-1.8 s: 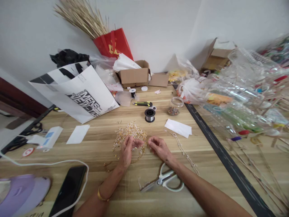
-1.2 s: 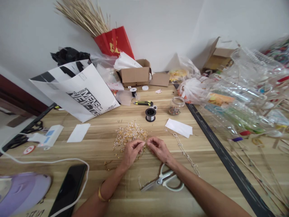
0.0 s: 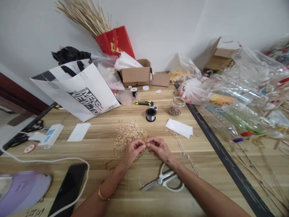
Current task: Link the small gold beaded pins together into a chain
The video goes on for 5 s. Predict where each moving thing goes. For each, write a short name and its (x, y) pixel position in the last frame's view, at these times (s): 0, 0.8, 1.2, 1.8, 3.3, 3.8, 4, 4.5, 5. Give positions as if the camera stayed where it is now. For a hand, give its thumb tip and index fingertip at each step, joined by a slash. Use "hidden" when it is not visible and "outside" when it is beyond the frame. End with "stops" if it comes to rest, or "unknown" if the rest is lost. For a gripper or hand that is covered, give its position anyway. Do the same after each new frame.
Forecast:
right hand: (146, 145)/(146, 144) (147, 143)/(148, 145) (149, 141)/(150, 143) (150, 139)/(151, 142) (148, 142)/(150, 144) (149, 141)/(150, 144) (149, 141)/(150, 144) (147, 144)/(148, 146) (149, 142)/(147, 141)

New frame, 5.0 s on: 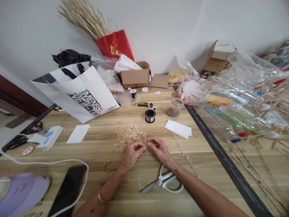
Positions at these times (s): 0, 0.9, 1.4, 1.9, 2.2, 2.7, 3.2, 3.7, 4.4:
left hand: (146, 148)/(146, 149) (146, 147)/(144, 147) (145, 146)/(144, 146) (145, 146)/(144, 147) (145, 147)/(145, 146) (143, 147)/(145, 142) (144, 147)/(147, 148) stops
right hand: (148, 143)/(146, 142) (147, 147)/(143, 147) (146, 147)/(144, 148) (147, 147)/(146, 149) stops

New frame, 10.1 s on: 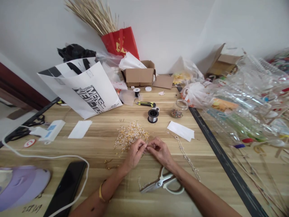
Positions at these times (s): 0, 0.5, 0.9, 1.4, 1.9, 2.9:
gold beaded chain: (144, 153) (145, 153) (148, 154) (149, 151) (144, 153) (139, 156)
left hand: (147, 144)/(146, 148) (148, 144)/(147, 148) (152, 153)/(152, 150) (147, 148)/(149, 154) unknown
right hand: (148, 147)/(148, 148) (149, 146)/(150, 148) (151, 144)/(153, 147) (155, 140)/(156, 142) (157, 138)/(157, 140) (157, 139)/(158, 142)

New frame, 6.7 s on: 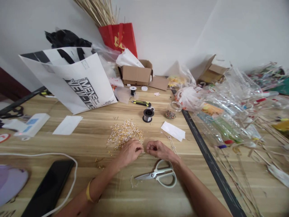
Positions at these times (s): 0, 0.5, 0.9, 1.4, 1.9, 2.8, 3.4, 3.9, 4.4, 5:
gold beaded chain: (138, 157) (141, 156) (141, 157) (132, 160) (136, 158) (140, 161) (130, 163) (137, 159) (145, 156) (134, 159)
left hand: (143, 150)/(144, 153) (144, 150)/(144, 153) (144, 151)/(145, 153) (138, 145)/(139, 148) (138, 152)/(139, 154) (139, 151)/(138, 155) (138, 142)/(138, 145) (143, 149)/(144, 150) (143, 158)/(149, 144) (134, 151)/(136, 150)

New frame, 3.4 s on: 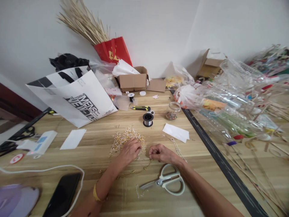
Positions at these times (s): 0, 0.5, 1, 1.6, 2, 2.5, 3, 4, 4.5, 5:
gold beaded chain: (134, 172) (140, 167) (148, 163) (137, 167) (141, 165) (141, 165) (142, 166) (133, 176) stops
left hand: (140, 148)/(141, 152) (146, 156)/(147, 156) (147, 164)/(151, 150) (136, 159)/(139, 157) (138, 168)/(143, 164) (136, 167)/(139, 168) (139, 171)/(143, 167) (133, 145)/(136, 146) (127, 151)/(128, 155) (125, 155)/(125, 160)

